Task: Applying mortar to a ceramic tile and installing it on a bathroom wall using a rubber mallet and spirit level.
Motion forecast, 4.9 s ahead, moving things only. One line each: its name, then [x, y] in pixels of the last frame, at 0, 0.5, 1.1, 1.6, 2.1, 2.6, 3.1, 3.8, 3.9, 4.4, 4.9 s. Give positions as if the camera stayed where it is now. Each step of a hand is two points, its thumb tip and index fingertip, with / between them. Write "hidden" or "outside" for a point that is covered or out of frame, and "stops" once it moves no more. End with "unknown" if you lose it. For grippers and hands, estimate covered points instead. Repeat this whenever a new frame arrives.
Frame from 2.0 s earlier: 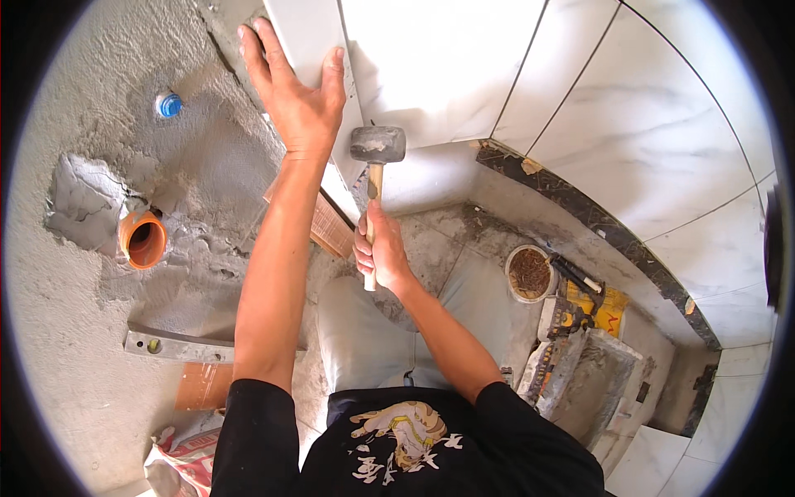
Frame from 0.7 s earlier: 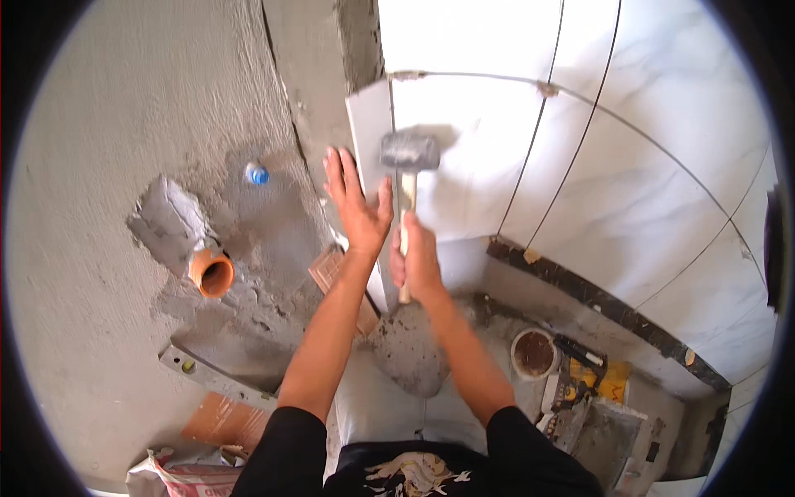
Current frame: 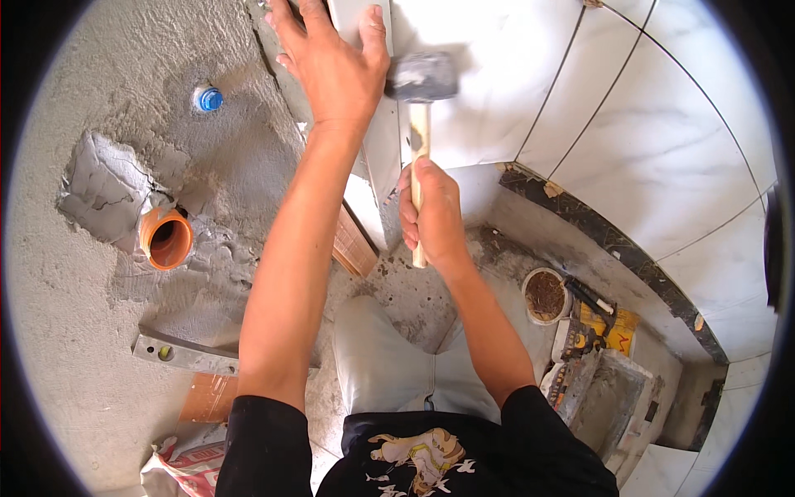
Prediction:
rubber mallet with wooden handle: [420, 122] [413, 127] [425, 180] [395, 161] [402, 150] [393, 237] [369, 235] [469, 193] [484, 192] [472, 230] [546, 258]
left hand: [366, 14]/outside [360, 13]/outside [383, 29]/outside [374, 29]/outside [374, 31]/outside [362, 32]/[276, 14] [344, 28]/[296, 13] [362, 56]/[291, 34] [388, 121]/[335, 98] [484, 278]/[462, 234] [502, 271]/[514, 258]
right hand: [431, 158]/[407, 185] [420, 161]/[398, 190] [422, 199]/[402, 221] [393, 182]/[377, 204] [400, 174]/[387, 198] [407, 265]/[400, 262] [392, 257]/[388, 236] [479, 206]/[457, 246] [498, 202]/[468, 242] [492, 237]/[467, 283] [570, 270]/[530, 300]

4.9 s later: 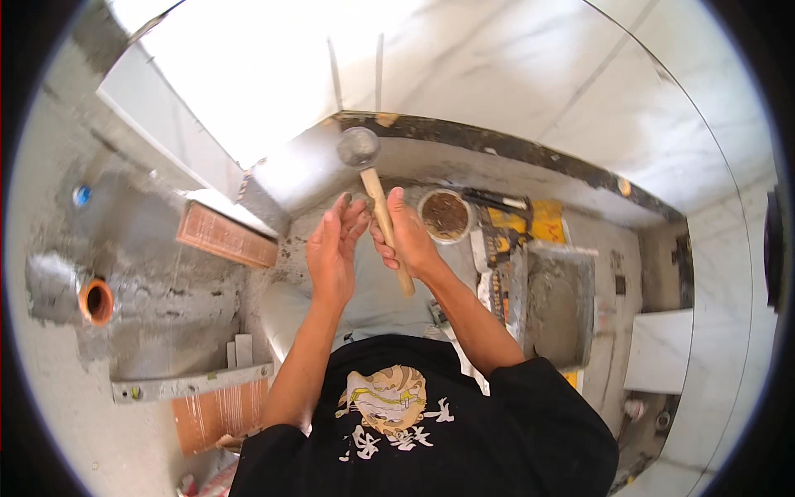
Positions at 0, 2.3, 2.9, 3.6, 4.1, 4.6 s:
rubber mallet with wooden handle: [373, 185] [410, 249] [363, 199] [268, 171] [237, 183] [284, 152]
left hand: [330, 215]/[349, 198] [397, 219]/[380, 197] [160, 124]/[109, 133] [164, 86]/[95, 112] [160, 90]/[93, 116] [188, 118]/[117, 143]
right hand: [400, 186]/[379, 228] [494, 265]/[486, 246] [356, 223]/[366, 244] [278, 181]/[274, 205] [244, 190]/[242, 217] [272, 163]/[271, 182]

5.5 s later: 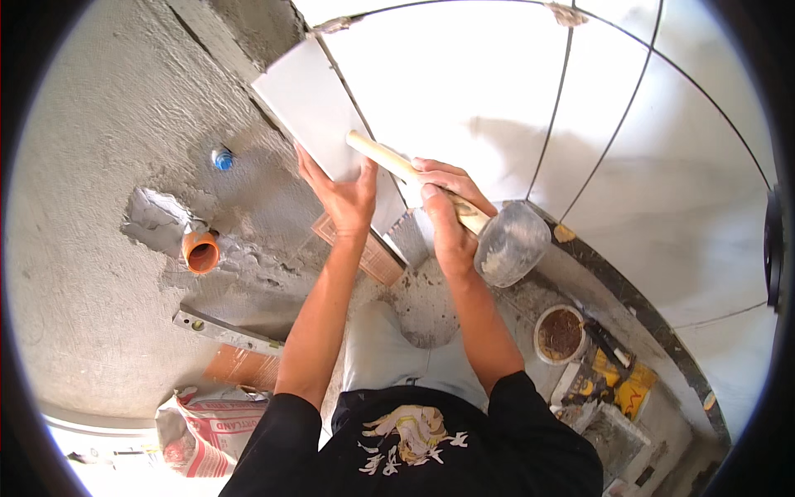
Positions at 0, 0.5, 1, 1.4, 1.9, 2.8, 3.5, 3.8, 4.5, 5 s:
rubber mallet with wooden handle: [462, 211] [459, 258] [457, 267] [457, 267] [456, 266] [462, 259] [467, 264] [462, 264] [459, 256] [468, 252]
left hand: [378, 155]/[301, 142] [372, 152]/[310, 141] [373, 161]/[317, 143] [374, 162]/[317, 144] [372, 163]/[310, 150] [352, 101]/[281, 90] [353, 105]/[277, 93] [354, 106]/[278, 94] [351, 110]/[279, 100] [371, 127]/[280, 106]
right hand: [444, 192]/[432, 178] [444, 236]/[433, 229] [441, 247]/[432, 238] [441, 248]/[432, 239] [439, 246]/[429, 237] [448, 239]/[435, 232] [447, 243]/[434, 234] [441, 240]/[427, 231] [441, 236]/[426, 227] [446, 227]/[433, 217]

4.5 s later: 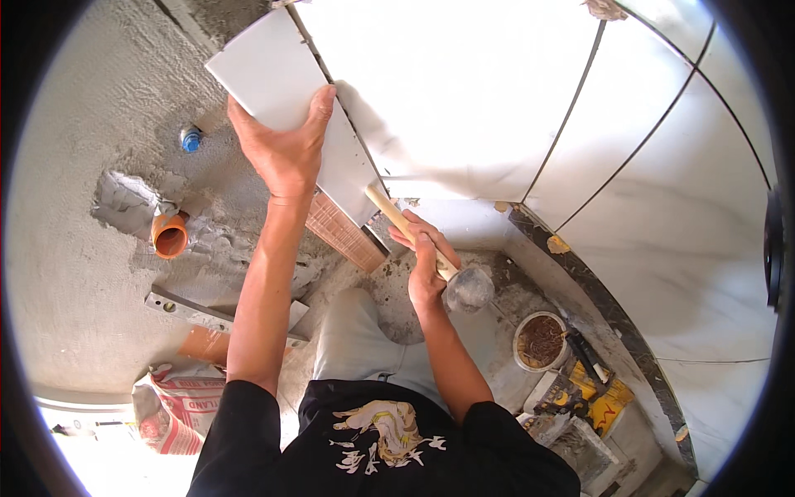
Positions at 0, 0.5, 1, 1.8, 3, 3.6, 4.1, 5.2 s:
rubber mallet with wooden handle: [440, 258] [450, 257] [466, 251] [468, 270] [445, 262] [448, 267] [450, 266] [445, 225]
left hand: [331, 91]/[253, 77] [354, 110]/[255, 84] [319, 214]/[309, 198] [382, 166]/[312, 115] [358, 146]/[287, 118] [358, 145]/[283, 119] [358, 146]/[283, 120] [346, 118]/[261, 94]
right hand: [422, 235]/[407, 223] [428, 227]/[415, 214] [464, 228]/[453, 216] [457, 233]/[450, 220] [436, 237]/[423, 227] [433, 236]/[419, 225] [437, 237]/[424, 225] [411, 173]/[394, 154]

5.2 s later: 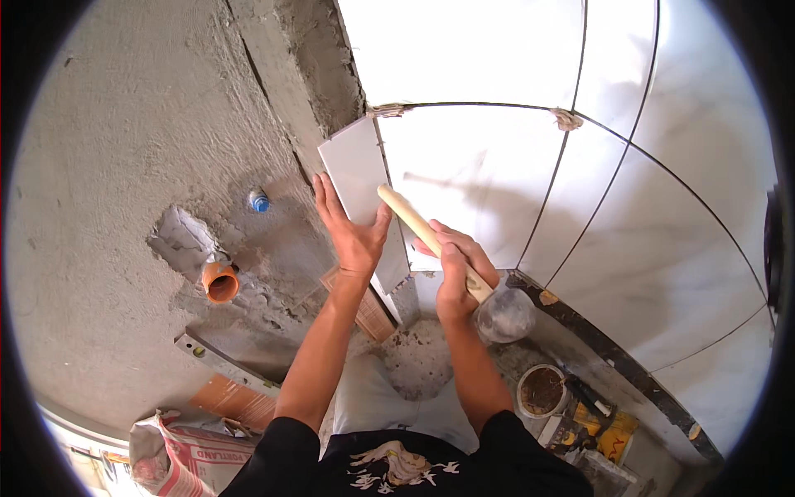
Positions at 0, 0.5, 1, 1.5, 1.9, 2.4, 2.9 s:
rubber mallet with wooden handle: [470, 280] [467, 270] [491, 393] [435, 391] [437, 364] [456, 340] [478, 324]
metal spirit level: [236, 372] [236, 372] [236, 372] [236, 372] [236, 372] [245, 369] [251, 362]
left hand: [386, 204]/[322, 175] [387, 203]/[324, 174] [393, 331]/[397, 312] [366, 376]/[374, 384] [273, 408]/[267, 402] [270, 379]/[254, 371] [297, 385]/[289, 376]
right hand: [446, 244]/[433, 232] [454, 242]/[442, 228] [473, 374]/[461, 366] [427, 378]/[421, 378] [432, 364]/[432, 366] [457, 332]/[453, 335] [482, 299]/[484, 305]

